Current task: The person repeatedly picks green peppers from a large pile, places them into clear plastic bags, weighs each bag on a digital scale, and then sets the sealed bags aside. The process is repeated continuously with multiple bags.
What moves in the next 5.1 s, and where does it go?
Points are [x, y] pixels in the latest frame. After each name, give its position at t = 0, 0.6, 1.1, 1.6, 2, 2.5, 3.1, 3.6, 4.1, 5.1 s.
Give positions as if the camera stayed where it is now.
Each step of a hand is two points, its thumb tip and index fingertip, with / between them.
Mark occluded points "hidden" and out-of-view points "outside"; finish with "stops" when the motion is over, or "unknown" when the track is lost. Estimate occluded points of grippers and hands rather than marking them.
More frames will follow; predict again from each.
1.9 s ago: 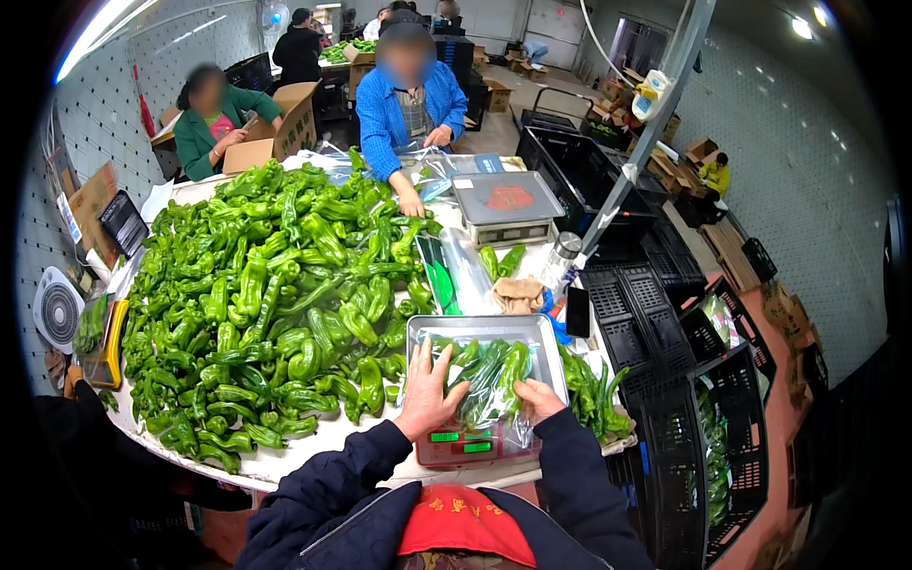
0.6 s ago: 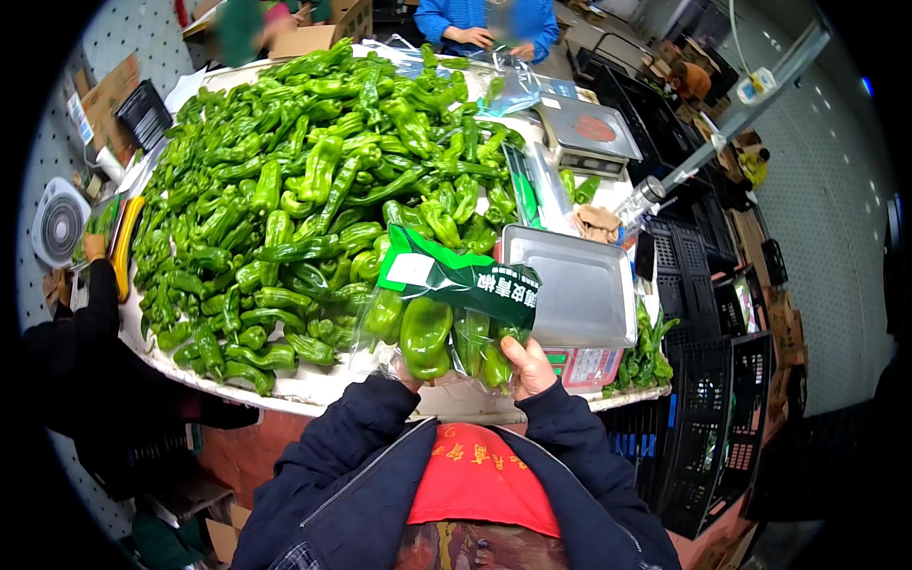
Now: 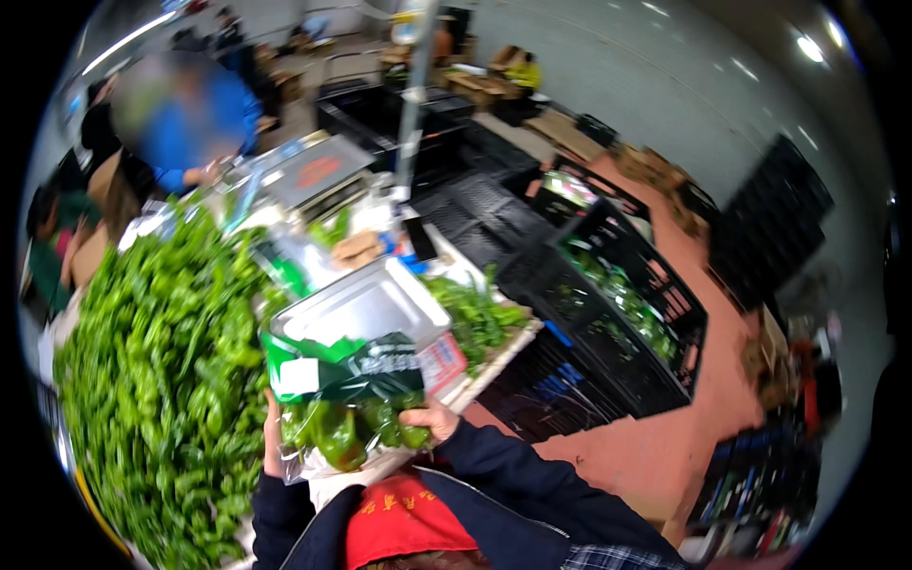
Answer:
filled plastic bag of green peppers: [349, 399] [645, 292] [622, 256] [588, 256] [588, 256] hidden hidden hidden hidden hidden
clear plastic bag with printed header: hidden hidden hidden hidden hidden [289, 257] [299, 268] [271, 259] [305, 398] [227, 447]
left hand: [267, 390]/[300, 384] [455, 356]/[473, 365] [442, 353]/[455, 361] [402, 391]/[421, 392] [329, 436]/[349, 432] [309, 463]/[319, 465] [305, 471]/[314, 473] [306, 463]/[306, 466] [300, 415]/[289, 412] [233, 467]/[209, 467]
right hand: [400, 415]/[384, 391] [645, 342]/[643, 324] [632, 278]/[638, 280] [608, 259]/[605, 257] [397, 336]/[389, 336] [306, 284]/[309, 280] [310, 287]/[317, 283] [281, 277]/[290, 278] [310, 376]/[304, 390] [280, 407]/[272, 419]

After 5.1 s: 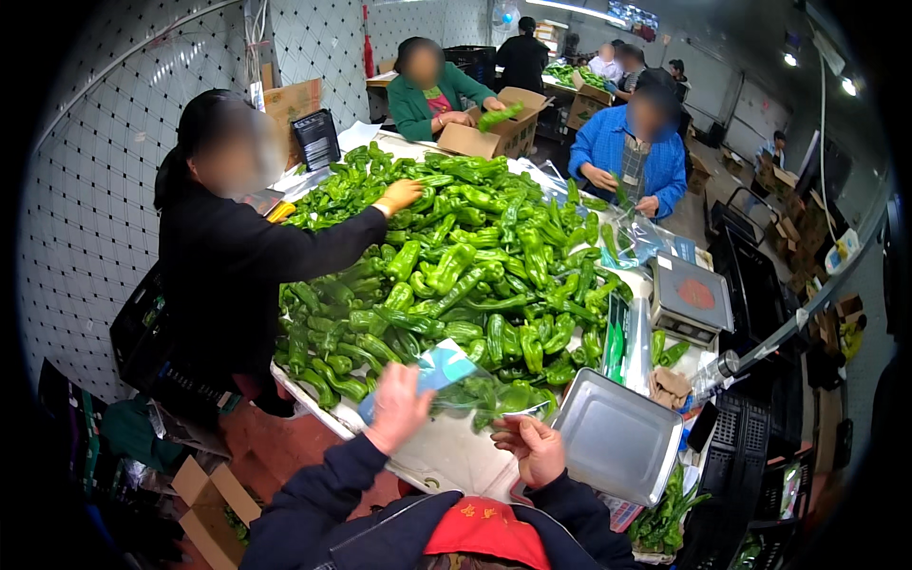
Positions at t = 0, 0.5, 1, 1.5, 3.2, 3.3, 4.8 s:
clear plastic bag with printed header: [453, 388] [466, 422] [411, 380] [461, 384] [365, 371] stops
left hand: [432, 394]/[418, 373] [443, 420]/[443, 417] [475, 431]/[476, 426] [499, 442]/[491, 438] [413, 404]/[413, 409] [410, 401]/[410, 407] [408, 397]/[411, 398]
right hand: [524, 422]/[506, 418] [501, 434]/[481, 422] [542, 432]/[535, 444] [501, 454]/[491, 439] [415, 413]/[408, 407] [417, 421]/[412, 416] [449, 443]/[429, 411]

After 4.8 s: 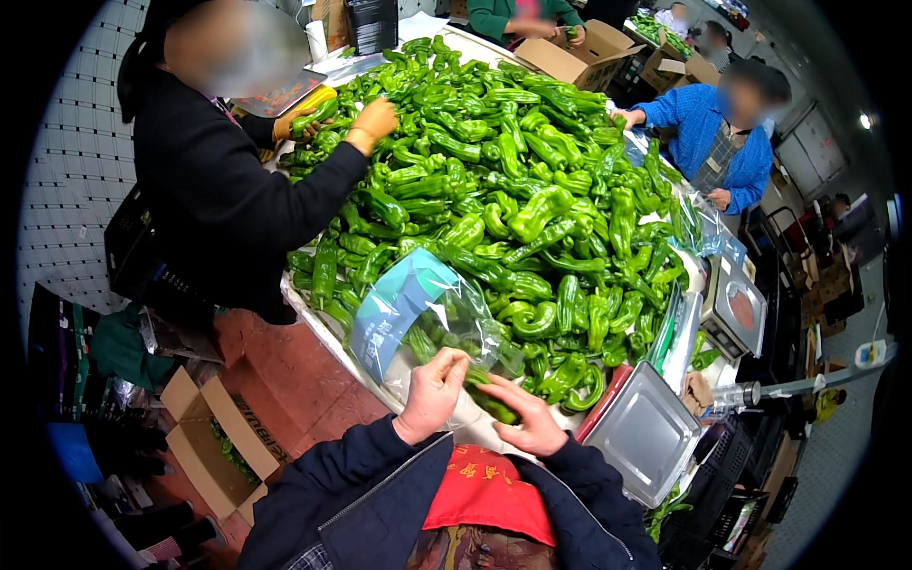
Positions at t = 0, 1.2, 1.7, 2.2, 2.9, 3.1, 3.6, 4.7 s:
clear plastic bag with printed header: [425, 322] [420, 368] [414, 370] [431, 379] [417, 374] [414, 370] [408, 373] [423, 369]
small green pepper: [492, 402] [469, 403] hidden hidden hidden hidden hidden hidden
long dark green pepper: [475, 266] [470, 264] [529, 405] hidden hidden hidden hidden hidden
large light green pepper: [542, 211] [542, 211] [542, 211] [542, 211] [542, 211] [542, 211] [531, 233] [532, 326]
left hand: [465, 364]/[468, 364] [468, 375]/[468, 374] [476, 378]/[473, 387] [482, 400]/[478, 410] [481, 397]/[485, 385] [472, 401]/[477, 384] [467, 394]/[473, 389] [481, 374]/[482, 386]
right hand: [500, 423]/[487, 383] [489, 291]/[498, 259] [555, 406]/[541, 396] [450, 417]/[446, 397] [522, 368]/[515, 361] [559, 306]/[567, 284] [553, 241]/[553, 215] [534, 355]/[549, 322]

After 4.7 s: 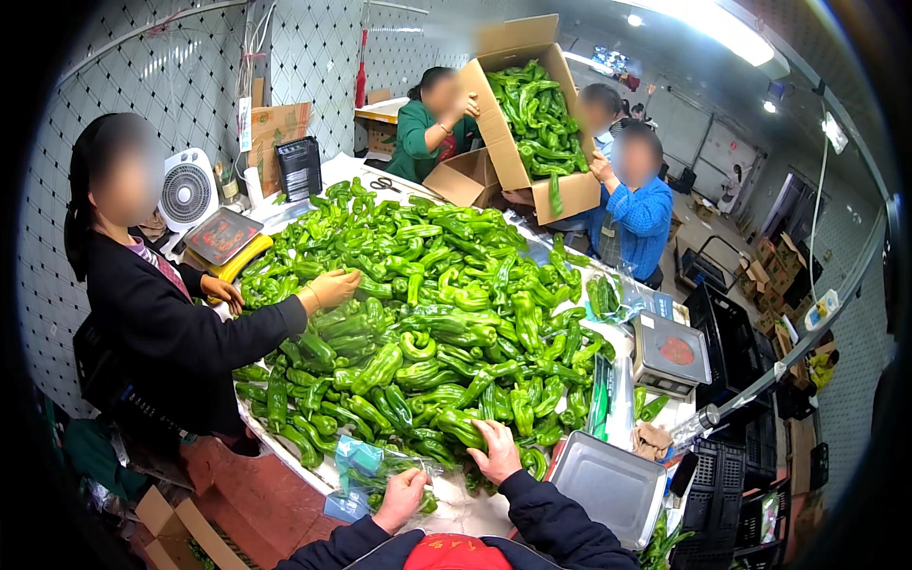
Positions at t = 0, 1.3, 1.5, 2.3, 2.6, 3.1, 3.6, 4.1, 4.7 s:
clear plastic bag with printed header: [373, 477] [367, 478] [365, 479] [365, 482] [363, 482] [387, 488] [392, 490] [392, 497] [378, 513]
wrinkled green pepper: hidden hidden hidden hidden hidden [507, 368] [488, 384] [476, 524] [383, 544]
left hand: [426, 475]/[431, 485] [425, 484]/[427, 481] [422, 486]/[423, 476] [431, 497]/[430, 481] [425, 496]/[425, 483] [430, 501]/[436, 497] [429, 493]/[433, 502] [449, 502]/[450, 503] [456, 523]/[457, 517]
right hand: [471, 451]/[475, 421] [469, 453]/[475, 419] [467, 452]/[477, 419] [469, 453]/[479, 425] [472, 452]/[481, 425] [507, 398]/[507, 384] [511, 392]/[507, 369] [482, 533]/[476, 514] [408, 516]/[399, 498]

